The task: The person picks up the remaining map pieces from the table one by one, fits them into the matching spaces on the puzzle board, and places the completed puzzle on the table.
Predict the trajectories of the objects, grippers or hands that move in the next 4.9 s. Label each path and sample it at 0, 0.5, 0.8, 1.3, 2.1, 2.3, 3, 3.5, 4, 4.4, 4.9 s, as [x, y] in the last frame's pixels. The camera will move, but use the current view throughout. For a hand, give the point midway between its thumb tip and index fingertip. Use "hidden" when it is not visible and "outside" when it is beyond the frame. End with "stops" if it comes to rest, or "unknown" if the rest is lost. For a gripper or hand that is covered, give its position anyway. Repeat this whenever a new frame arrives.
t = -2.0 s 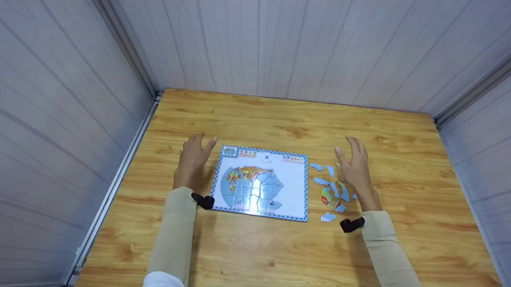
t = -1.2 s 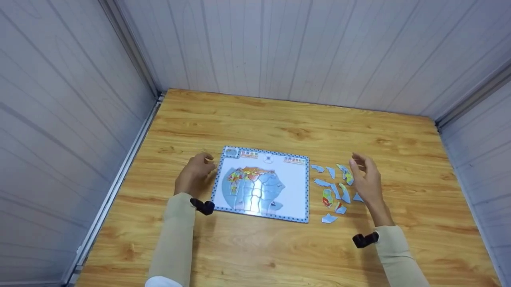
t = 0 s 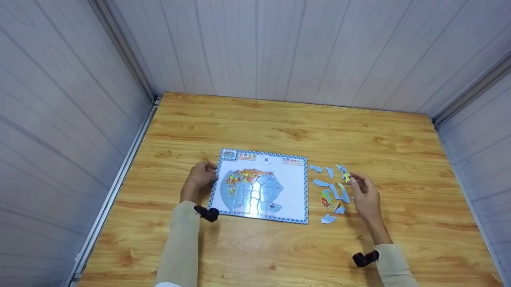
right hand: [349, 176] [349, 183] [348, 187] [351, 189] [358, 189] [358, 189] [356, 192] [359, 192] [359, 190] [362, 187] [354, 182]

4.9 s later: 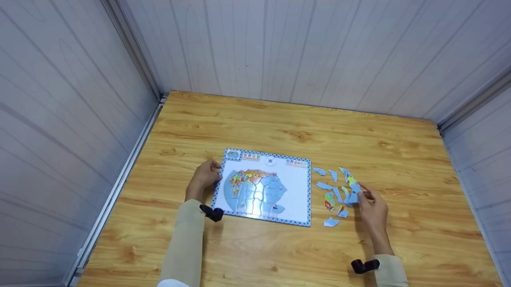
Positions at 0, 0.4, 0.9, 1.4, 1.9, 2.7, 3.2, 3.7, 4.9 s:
large light blue ocean puzzle piece: [354, 195] [349, 194] [344, 190] [334, 188] [320, 187] [303, 191] [297, 194] [290, 196] [284, 199]
right hand: [357, 186] [353, 184] [349, 182] [339, 181] [323, 180] [306, 183] [300, 186] [293, 188] [287, 192]

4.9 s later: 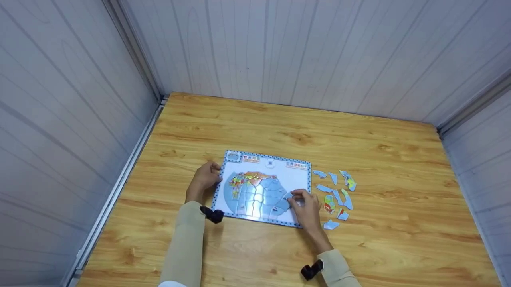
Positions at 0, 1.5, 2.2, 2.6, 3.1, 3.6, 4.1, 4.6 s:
right hand: [287, 194] [285, 194] [291, 193] [297, 194] [306, 199] [317, 204] [325, 209] [327, 218]

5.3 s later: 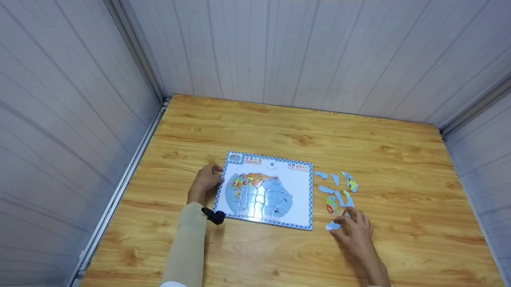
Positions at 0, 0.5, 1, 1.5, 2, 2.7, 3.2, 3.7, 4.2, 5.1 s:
elongated light blue puzzle piece: [333, 226] [332, 226] [333, 226] [334, 227] [330, 225] [320, 215] [309, 215] [302, 217] [296, 218] [290, 217]
right hand: [330, 225] [329, 225] [330, 225] [332, 225] [332, 222] [321, 211] [311, 210] [303, 213] [297, 214] [289, 211]

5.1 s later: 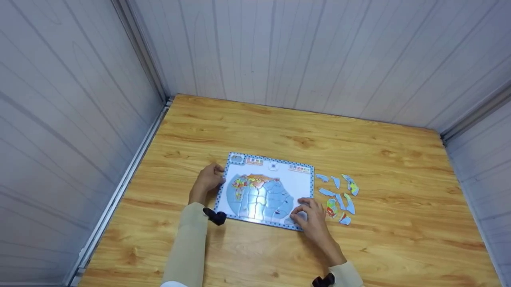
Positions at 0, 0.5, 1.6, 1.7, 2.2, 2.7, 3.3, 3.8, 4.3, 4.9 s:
right hand: [290, 213] [288, 214] [291, 219] [291, 219] [288, 219] [287, 219] [291, 217] [305, 215] [318, 214] [331, 215]

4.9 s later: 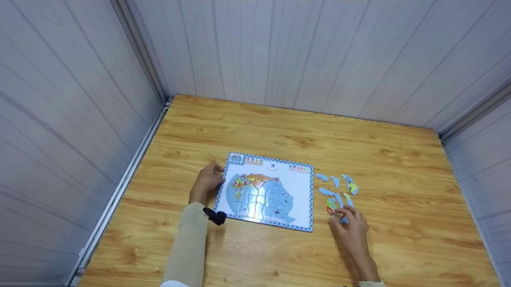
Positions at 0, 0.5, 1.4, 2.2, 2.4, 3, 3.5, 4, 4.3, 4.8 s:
small blue puzzle piece with an orange patch: [344, 220] [346, 219] [347, 220] [343, 220] [343, 220] [341, 221] [336, 215] [328, 209] [322, 209] [314, 209]
right hand: [331, 214] [339, 216] [343, 218] [342, 217] [342, 215] [343, 213] [339, 208] [329, 203] [323, 202] [314, 202]

